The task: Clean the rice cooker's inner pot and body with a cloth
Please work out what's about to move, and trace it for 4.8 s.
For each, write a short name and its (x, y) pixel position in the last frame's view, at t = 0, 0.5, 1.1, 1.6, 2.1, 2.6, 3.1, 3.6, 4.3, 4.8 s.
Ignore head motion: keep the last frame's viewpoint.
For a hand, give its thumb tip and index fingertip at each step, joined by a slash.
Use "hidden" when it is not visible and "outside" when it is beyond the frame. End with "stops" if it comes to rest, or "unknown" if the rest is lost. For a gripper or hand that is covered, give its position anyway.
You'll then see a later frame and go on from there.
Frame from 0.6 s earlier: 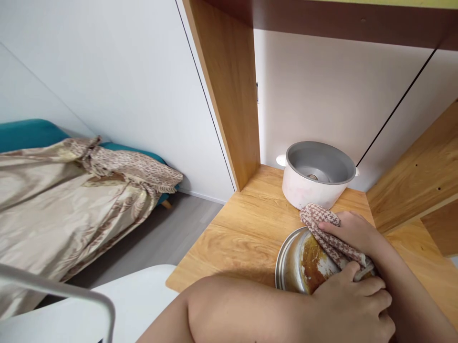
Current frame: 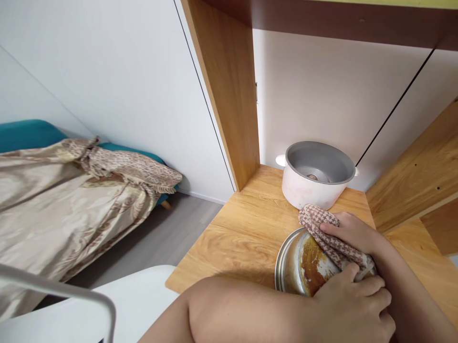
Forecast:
left hand: (390, 324)/(378, 318) (391, 324)/(380, 318) (392, 324)/(379, 316) (392, 321)/(378, 315) (391, 318)/(378, 312) (391, 315)/(377, 309) (390, 312)/(376, 306) (388, 316)/(382, 302) (388, 322)/(379, 313) (390, 322)/(383, 306)

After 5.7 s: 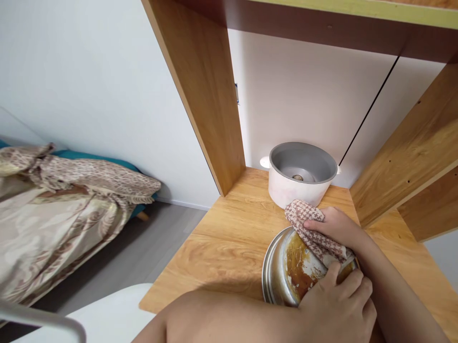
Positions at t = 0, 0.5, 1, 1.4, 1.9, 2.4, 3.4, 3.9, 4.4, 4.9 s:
left hand: (372, 307)/(364, 300) (373, 307)/(364, 302) (373, 305)/(364, 301) (374, 305)/(365, 300) (374, 306)/(364, 298) (375, 301)/(365, 296) (376, 300)/(363, 299) (376, 304)/(366, 297) (366, 317)/(360, 308) (368, 317)/(361, 311)

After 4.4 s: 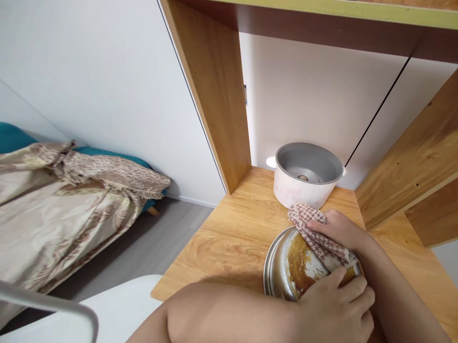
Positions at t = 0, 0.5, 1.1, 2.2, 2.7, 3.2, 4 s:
right hand: (306, 222)/(312, 231) (306, 222)/(320, 235) (306, 223)/(321, 235) (306, 223)/(322, 235) (306, 223)/(318, 234) (306, 224)/(317, 234) (306, 221)/(322, 235)

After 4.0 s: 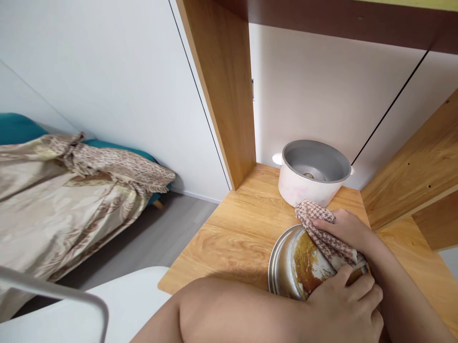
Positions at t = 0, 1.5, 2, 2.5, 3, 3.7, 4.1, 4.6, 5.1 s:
left hand: (379, 318)/(370, 311) (383, 316)/(371, 309) (382, 312)/(371, 305) (383, 314)/(371, 307) (384, 314)/(371, 306) (382, 307)/(371, 302) stops

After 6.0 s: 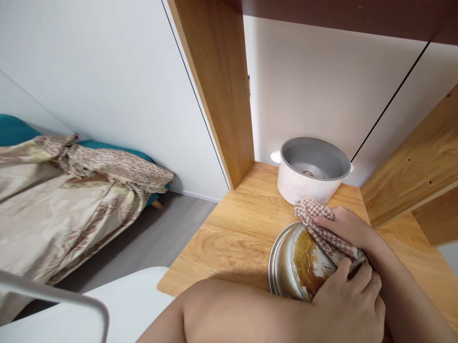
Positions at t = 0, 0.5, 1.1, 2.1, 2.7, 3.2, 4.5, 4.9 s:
left hand: (382, 304)/(372, 293) (381, 305)/(372, 292) (381, 299)/(370, 292) (378, 306)/(373, 284) (380, 305)/(374, 285) (381, 303)/(373, 284) (378, 298)/(372, 280) (378, 298)/(373, 278)
right hand: (312, 216)/(324, 230) (316, 215)/(325, 220) (316, 217)/(315, 219) (313, 218)/(317, 223) stops

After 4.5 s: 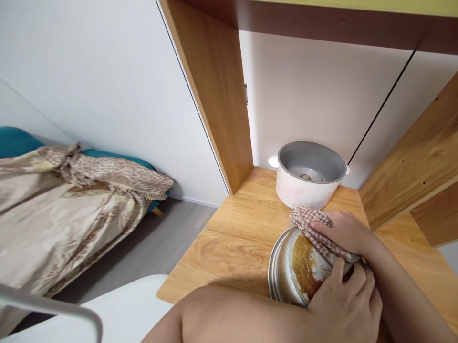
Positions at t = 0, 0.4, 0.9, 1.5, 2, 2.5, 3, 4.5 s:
left hand: (377, 301)/(371, 282) (378, 300)/(372, 280) (378, 318)/(385, 300) (380, 314)/(378, 303) (381, 317)/(377, 305) (380, 315)/(376, 305) (382, 317)/(377, 307) (381, 314)/(377, 301)

